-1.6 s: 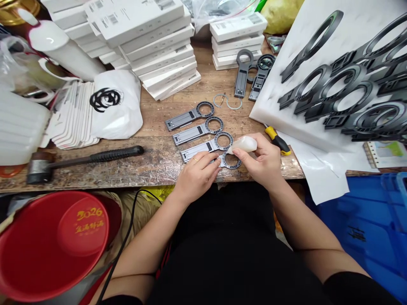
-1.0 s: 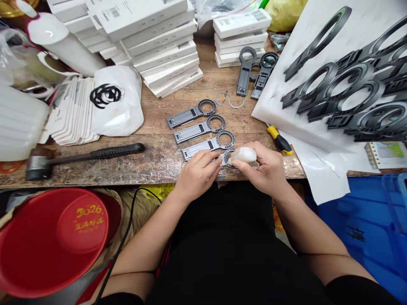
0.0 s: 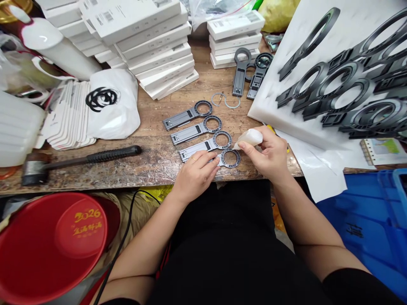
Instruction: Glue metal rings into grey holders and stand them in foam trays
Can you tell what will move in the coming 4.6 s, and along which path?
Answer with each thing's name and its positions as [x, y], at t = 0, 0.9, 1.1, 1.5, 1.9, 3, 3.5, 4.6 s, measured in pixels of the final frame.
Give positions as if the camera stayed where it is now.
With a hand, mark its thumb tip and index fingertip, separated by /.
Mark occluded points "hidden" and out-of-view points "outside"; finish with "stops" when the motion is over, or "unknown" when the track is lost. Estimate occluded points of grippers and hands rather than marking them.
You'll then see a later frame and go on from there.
small white glue bottle: [249, 139] [258, 149] [256, 144] [245, 140] [239, 143] [245, 131] [234, 134] [243, 123]
left hand: [218, 167]/[223, 162] [218, 167]/[223, 161] [218, 167]/[224, 161] [218, 167]/[224, 161] [218, 167]/[223, 161] [211, 146]/[212, 138] stops
right hand: [239, 143]/[243, 139] [246, 153]/[251, 150] [245, 148]/[249, 146] [234, 145]/[239, 143] [228, 148]/[234, 145] [235, 133]/[243, 130] [221, 141]/[228, 135] [229, 130]/[240, 127]

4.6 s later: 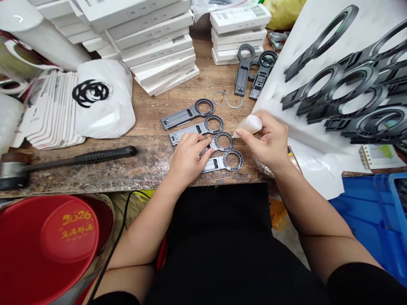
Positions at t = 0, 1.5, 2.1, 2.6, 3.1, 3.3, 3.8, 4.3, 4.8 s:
small white glue bottle: [249, 125] [231, 133] [249, 114] [226, 113] [217, 110] [218, 103] [233, 105] [234, 106] [221, 99]
left hand: [212, 148]/[213, 141] [213, 148]/[213, 141] [206, 135]/[207, 124] [204, 132]/[206, 126] stops
right hand: [234, 132]/[244, 129] [216, 142]/[227, 138] [238, 115]/[243, 114] [212, 116]/[225, 115] [203, 115]/[215, 113] [202, 108]/[215, 104] [219, 112]/[233, 108] [219, 112]/[233, 110] [205, 105]/[218, 100]

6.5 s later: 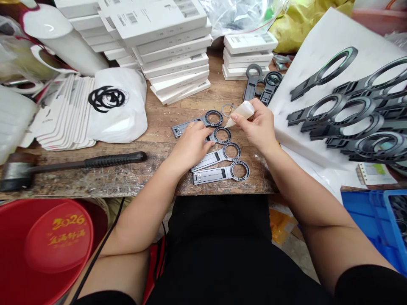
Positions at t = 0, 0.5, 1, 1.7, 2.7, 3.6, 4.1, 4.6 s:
small white glue bottle: [242, 113] [254, 112] [226, 105] [220, 98] [233, 101] [217, 97] [219, 104] [228, 106]
left hand: [212, 142]/[215, 135] [213, 137]/[213, 130] [201, 127]/[203, 119] stops
right hand: [229, 115]/[239, 114] [242, 114]/[248, 113] [214, 108]/[221, 106] [205, 100]/[217, 101] [219, 104]/[231, 104] [204, 97]/[216, 100] [207, 107]/[216, 106] [216, 107]/[226, 107]

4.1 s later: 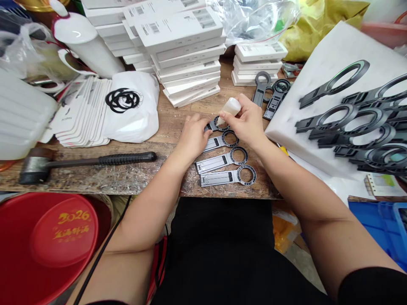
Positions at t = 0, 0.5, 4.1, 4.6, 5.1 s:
small white glue bottle: [230, 109] [238, 111] hidden hidden hidden
slotted foam tray of metal rings: hidden hidden [163, 220] [174, 208] [180, 199]
left hand: [209, 130]/[211, 124] [209, 131]/[212, 125] [64, 280]/[60, 204] unknown
right hand: [218, 111]/[226, 111] [227, 112]/[236, 112] [341, 304]/[310, 205] [359, 195]/[350, 186] [368, 144]/[365, 150]

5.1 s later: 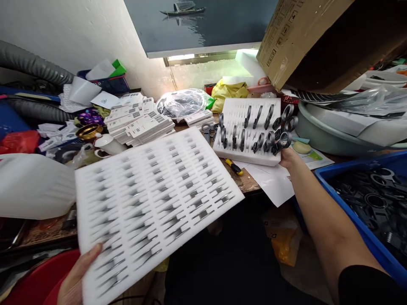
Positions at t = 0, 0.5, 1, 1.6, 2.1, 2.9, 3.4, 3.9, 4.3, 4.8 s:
foam tray of upright grey holders: [250, 130] [230, 102] [218, 100] stops
slotted foam tray of metal rings: [155, 208] [149, 207] [164, 197] [180, 185] [264, 148] [262, 143] stops
thin metal ring: hidden hidden hidden hidden hidden hidden [223, 171] [198, 184] [202, 185] [205, 186]
left hand: [113, 243]/[107, 225] [103, 239]/[102, 224] unknown
right hand: [270, 141]/[271, 145] [255, 109]/[251, 110] [210, 107]/[208, 111] [231, 128]/[228, 134] [299, 153]/[297, 149] [256, 158]/[254, 157] [225, 170]/[225, 171] [201, 183]/[202, 179] [205, 181]/[205, 179] [209, 183]/[207, 183]

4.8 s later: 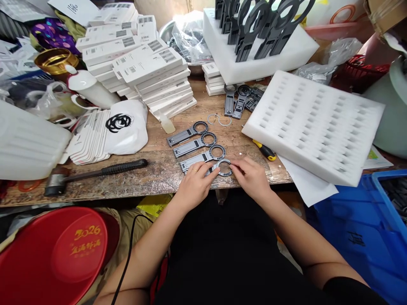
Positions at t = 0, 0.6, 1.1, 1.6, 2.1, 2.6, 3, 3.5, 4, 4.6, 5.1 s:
thin metal ring: hidden hidden hidden [262, 125] [206, 160] [215, 152] stops
left hand: [209, 177]/[221, 171] [212, 177]/[223, 171] [213, 176]/[220, 167] [203, 171]/[208, 165] [205, 166]/[203, 174] [203, 157]/[208, 155] [205, 161]/[214, 158] [206, 160]/[215, 157] [205, 158]/[211, 154] [205, 138]/[203, 146] [202, 142]/[206, 139]
right hand: [232, 166]/[228, 165] [245, 160]/[239, 151] [264, 125]/[265, 125] [261, 125]/[266, 128] [199, 159]/[196, 154] [217, 145]/[215, 143] [224, 148]/[218, 146] [255, 132]/[245, 128] [258, 120]/[264, 121] [207, 132]/[206, 130] [212, 128]/[209, 132]

